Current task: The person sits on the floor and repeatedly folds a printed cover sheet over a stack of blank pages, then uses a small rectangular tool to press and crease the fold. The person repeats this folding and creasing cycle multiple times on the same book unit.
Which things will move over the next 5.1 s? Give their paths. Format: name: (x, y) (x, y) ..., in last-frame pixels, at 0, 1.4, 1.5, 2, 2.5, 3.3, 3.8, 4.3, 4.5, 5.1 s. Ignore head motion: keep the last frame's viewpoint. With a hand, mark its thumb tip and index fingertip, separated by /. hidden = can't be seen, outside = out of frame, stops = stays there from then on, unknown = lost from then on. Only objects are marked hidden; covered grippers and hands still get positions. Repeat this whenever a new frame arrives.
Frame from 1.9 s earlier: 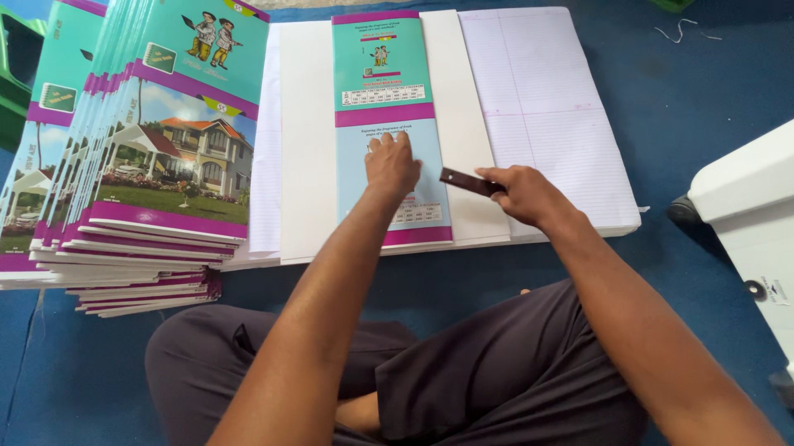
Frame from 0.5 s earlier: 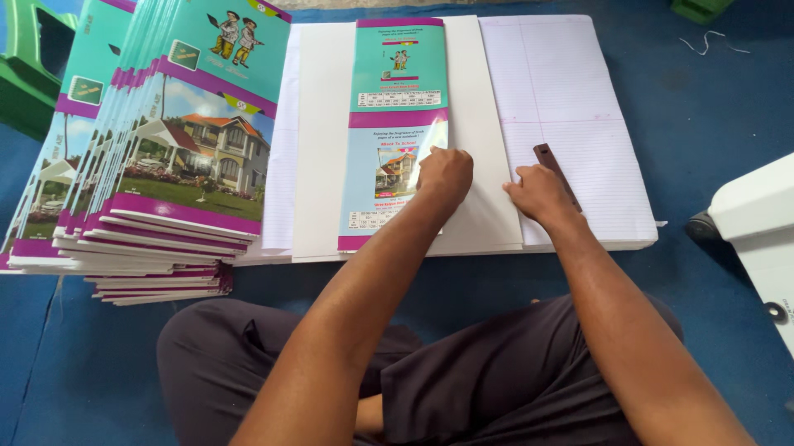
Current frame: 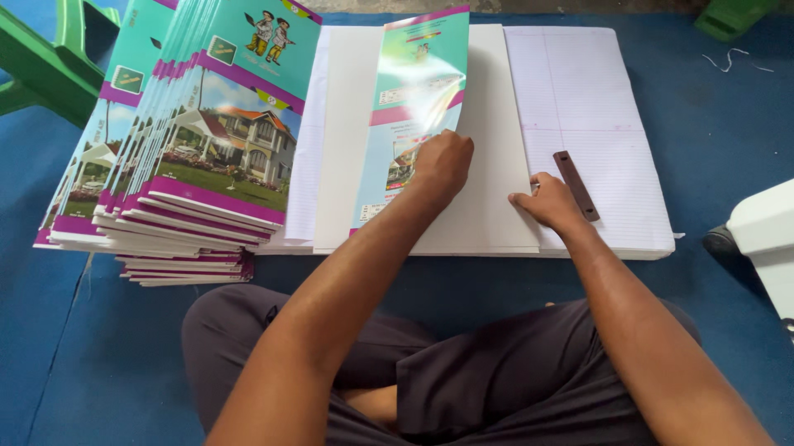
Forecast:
teal and purple printed cover sheet: (414, 118) (312, 109) (297, 104) (258, 109) (256, 108) (245, 105) stops
teal and purple printed cover sheet: (354, 139) (354, 139) (354, 139) (354, 139) (354, 139) (354, 139) (354, 139) (432, 136) stops
left hand: (453, 160)/(457, 157) (275, 93)/(280, 72) (261, 99)/(268, 76) (216, 107)/(222, 85) (212, 113)/(218, 92) (317, 159)/(307, 143) (359, 190)/(331, 183) (357, 191)/(329, 185) (356, 190)/(329, 184) (331, 169)/(325, 174)
right hand: (509, 197)/(533, 181) (515, 200)/(541, 185) (515, 201)/(543, 185) (520, 202)/(547, 188) (523, 204)/(550, 191) (527, 205)/(551, 185) (524, 196)/(547, 183) (529, 195)/(544, 179) (526, 184)/(537, 173) (536, 175)/(537, 161)

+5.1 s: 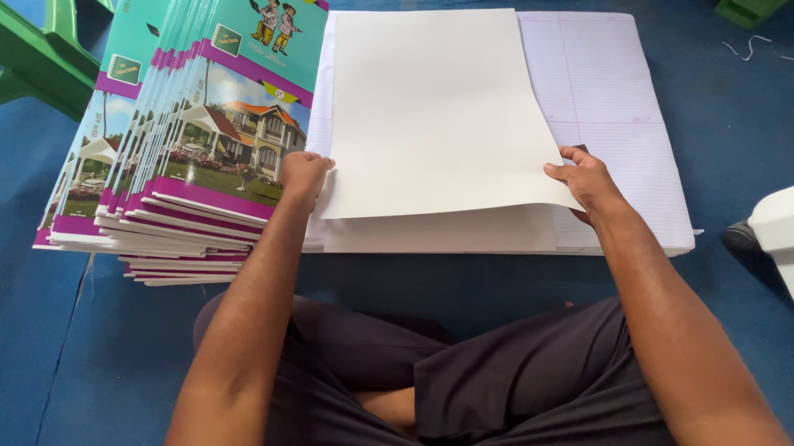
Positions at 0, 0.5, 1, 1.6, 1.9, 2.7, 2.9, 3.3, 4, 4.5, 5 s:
teal and purple printed cover sheet: (437, 121) (449, 126) (484, 128) (486, 131) (483, 131) (491, 128) (492, 125) (484, 118) (463, 108) stops
left hand: (334, 160)/(328, 164) (355, 165)/(349, 158) (386, 169)/(378, 159) (395, 176)/(392, 177) (397, 173)/(393, 174) (424, 163)/(426, 158) (435, 148)/(424, 164) (425, 113)/(427, 144) (429, 128)/(431, 140) (425, 135)/(426, 145) (422, 148)/(405, 145)
right hand: (544, 165)/(545, 150) (559, 164)/(563, 141) (599, 135)/(588, 127) (566, 137)/(572, 122) (547, 141)/(563, 123) (522, 161)/(508, 131) (503, 167)/(491, 140) (470, 176)/(458, 150) (442, 175)/(435, 158) (466, 111)/(484, 68) (462, 122)/(485, 81)

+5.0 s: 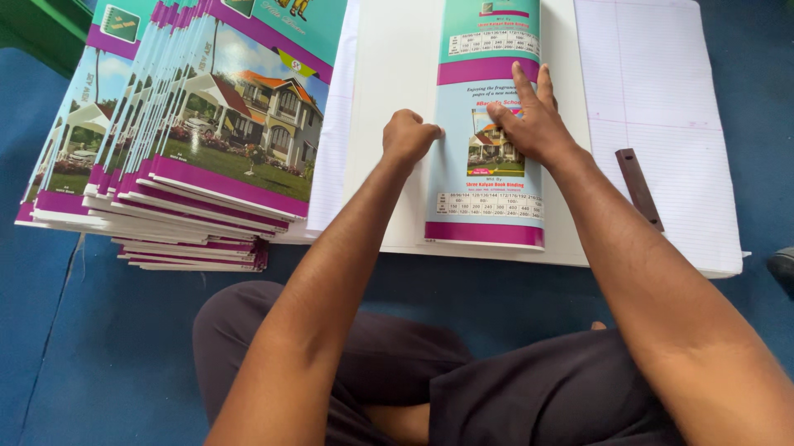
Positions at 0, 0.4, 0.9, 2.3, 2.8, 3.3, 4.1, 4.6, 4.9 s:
teal and purple printed cover sheet: (488, 93) (485, 98) (483, 99) (475, 104) (477, 105) (474, 110) stops
left hand: (441, 132)/(423, 128) (440, 144)/(416, 129) (425, 141)/(417, 132) (436, 141)/(441, 132) (451, 156)/(445, 135) (448, 162)/(447, 116) (446, 170)/(451, 116) (451, 164)/(450, 113) (458, 169)/(448, 120)
right hand: (488, 107)/(517, 63) (481, 114)/(509, 71) (475, 119)/(503, 74) (464, 128)/(492, 84) (472, 120)/(496, 88) (487, 112)/(504, 74) (487, 120)/(509, 87) (538, 117)/(558, 83) (598, 151)/(613, 129)

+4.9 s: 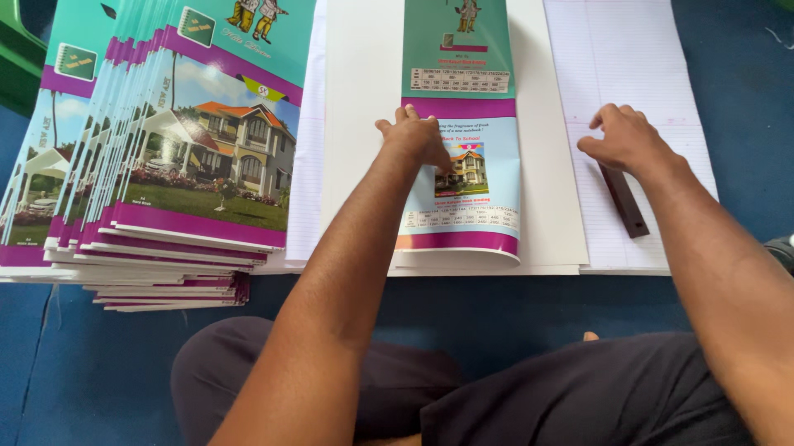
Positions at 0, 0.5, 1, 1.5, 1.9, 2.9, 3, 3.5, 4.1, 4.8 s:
teal and purple printed cover sheet: (459, 118) (457, 115) (454, 115) (449, 118) (445, 121) (449, 130) (449, 132) (450, 137) stops
dark brown rectangular creasing tool: (623, 196) (619, 193) (560, 129) (488, 140) (480, 124) (484, 67) (483, 64) (483, 44) (481, 21) (483, 18)
right hand: (584, 148)/(598, 124) (608, 194)/(623, 186) (564, 137)/(556, 114) (512, 152)/(483, 137) (506, 131)/(480, 129) (492, 77)/(495, 84) (490, 70)/(496, 80) (492, 49)/(498, 58) (495, 30)/(493, 32) (510, 39)/(496, 25)

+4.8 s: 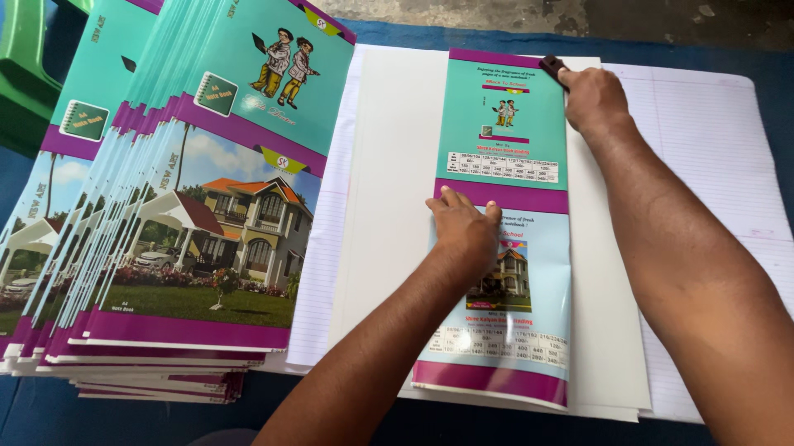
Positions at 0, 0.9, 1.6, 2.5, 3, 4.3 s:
teal and purple printed cover sheet: (501, 203) (498, 190) (498, 179) (497, 169) (498, 166) (497, 158)
dark brown rectangular creasing tool: (561, 74) (559, 137) (555, 178) (557, 177) (555, 198) (546, 283)
left hand: (488, 252)/(489, 199) (474, 257)/(488, 189) (474, 243)/(472, 182) (477, 234)/(475, 170) (481, 232)/(474, 168) (480, 221)/(468, 162)
right hand: (575, 90)/(559, 72) (572, 147)/(554, 123) (573, 192)/(547, 165) (581, 190)/(550, 163) (580, 208)/(545, 182) (577, 291)/(541, 268)

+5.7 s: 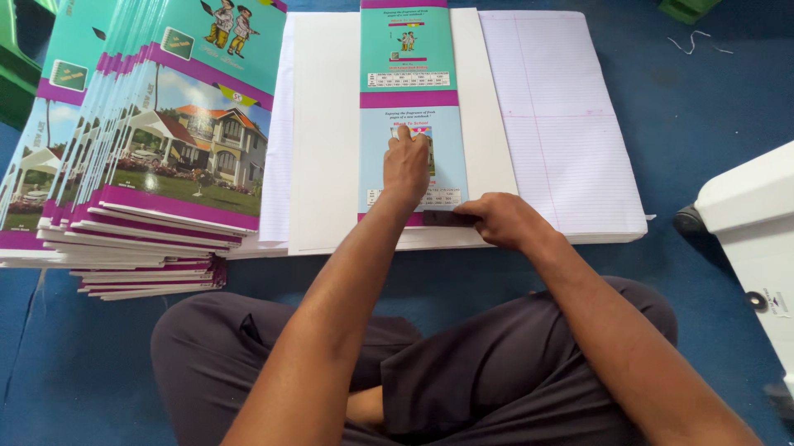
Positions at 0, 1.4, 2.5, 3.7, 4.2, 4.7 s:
teal and purple printed cover sheet: (409, 108) (402, 106) (327, 92) (223, 100) (214, 102) (208, 98)
dark brown rectangular creasing tool: (457, 219) (546, 185) stops
cover sheet with white inner side: (326, 128) (326, 128) (326, 128) (326, 128) (326, 128) (399, 122)
left hand: (416, 164)/(418, 148) (451, 161)/(451, 152) (303, 102)/(308, 87) (175, 126)/(182, 85) (189, 138)/(169, 114) (318, 173)/(304, 154)
right hand: (482, 226)/(456, 209) (490, 181)/(509, 168) (488, 178)/(515, 167) (492, 179)/(518, 171) (495, 180)/(521, 166) (497, 181)/(525, 161)

